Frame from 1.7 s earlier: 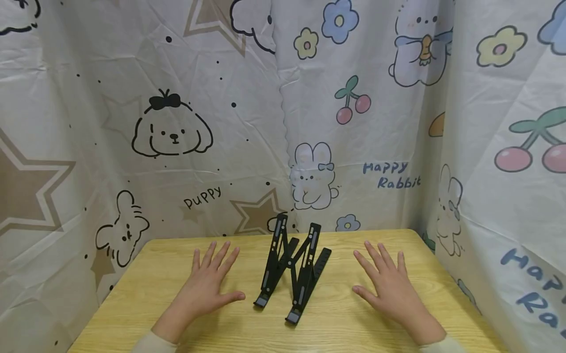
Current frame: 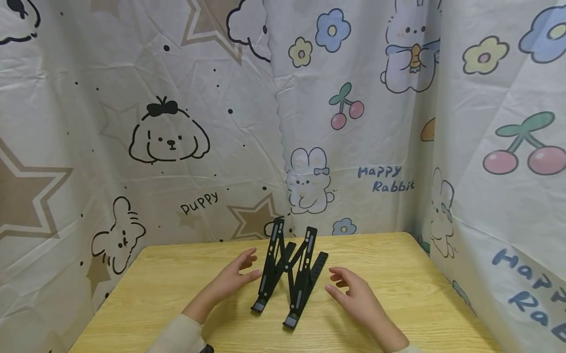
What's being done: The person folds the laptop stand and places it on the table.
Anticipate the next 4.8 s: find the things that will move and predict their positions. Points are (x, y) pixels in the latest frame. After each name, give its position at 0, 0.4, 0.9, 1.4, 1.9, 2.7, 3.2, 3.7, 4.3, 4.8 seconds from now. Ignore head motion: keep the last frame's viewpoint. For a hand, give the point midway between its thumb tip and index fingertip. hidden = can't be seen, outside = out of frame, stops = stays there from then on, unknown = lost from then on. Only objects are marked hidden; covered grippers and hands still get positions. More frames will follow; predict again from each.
black folding laptop stand: (288, 273) (288, 273) (289, 273) (289, 273) (288, 272) (289, 273) (293, 271) (296, 270) stops
left hand: (260, 257) (263, 262) (266, 266) (268, 265) (268, 266) (267, 269) (272, 273) (275, 275) (282, 278) (282, 279)
right hand: (325, 274) (317, 278) (309, 285) (302, 285) (302, 283) (303, 283) (309, 281) (314, 277) (321, 275) (320, 275)

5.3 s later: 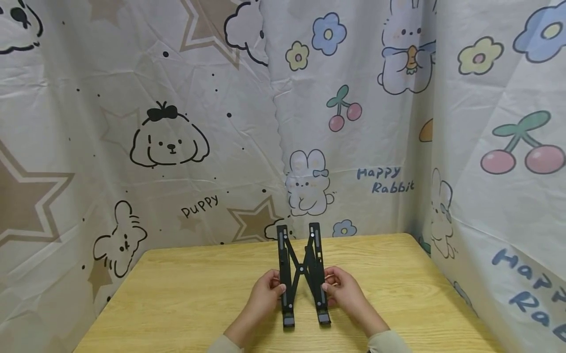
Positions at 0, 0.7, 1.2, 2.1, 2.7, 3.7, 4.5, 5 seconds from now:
left hand: (285, 280) (292, 278) (292, 279) (292, 303) (292, 305) (284, 299) (290, 304) (288, 304)
right hand: (319, 277) (306, 279) (304, 280) (307, 227) (302, 227) (312, 228) stops

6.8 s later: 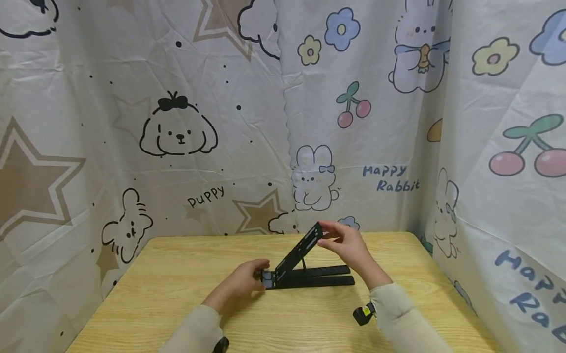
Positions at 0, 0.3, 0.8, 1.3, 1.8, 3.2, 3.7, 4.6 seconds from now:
left hand: (268, 270) (277, 260) (289, 255) (292, 255) (293, 257) (290, 254) stops
right hand: (317, 230) (322, 239) (332, 257) (335, 269) (336, 272) (335, 280) (333, 287) (334, 273)

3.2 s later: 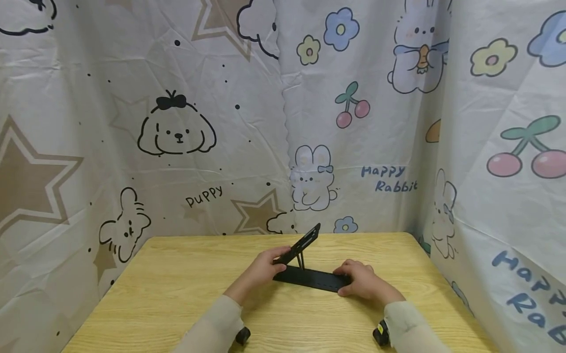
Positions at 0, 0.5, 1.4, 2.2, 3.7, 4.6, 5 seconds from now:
black folding laptop stand: (302, 267) (303, 267) (304, 270) (304, 271) (295, 275) stops
left hand: (288, 254) (287, 252) (288, 250) (289, 248) (288, 246) (288, 244) (277, 242)
right hand: (333, 280) (331, 287) (332, 273) (325, 283) (306, 299) (304, 297) (309, 281)

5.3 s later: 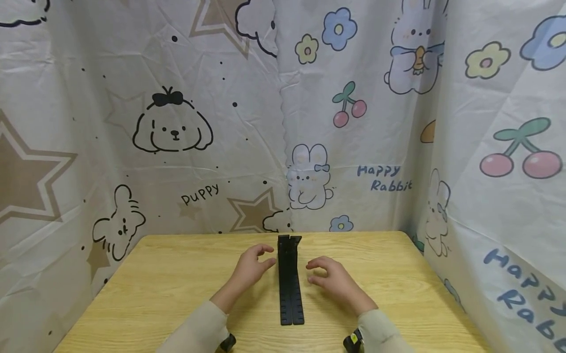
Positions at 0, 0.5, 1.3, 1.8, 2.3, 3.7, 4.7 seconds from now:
left hand: (275, 252) (278, 256) (282, 259) (282, 262) (281, 259) (280, 245) (281, 247)
right hand: (306, 269) (299, 260) (296, 259) (296, 261) (297, 260) (294, 246) (293, 249)

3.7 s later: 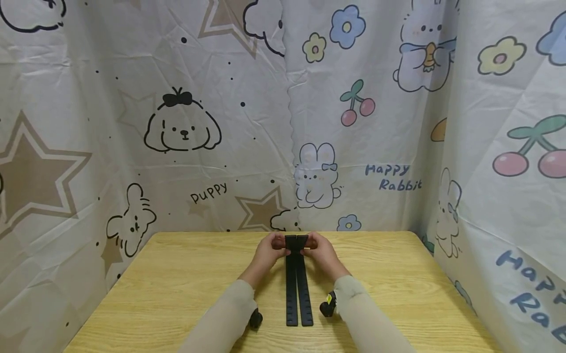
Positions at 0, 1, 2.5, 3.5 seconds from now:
black folding laptop stand: (297, 272) (298, 274) (298, 283) (297, 284)
left hand: (287, 244) (288, 246) (291, 261) (290, 269)
right hand: (301, 245) (300, 248) (300, 263) (301, 268)

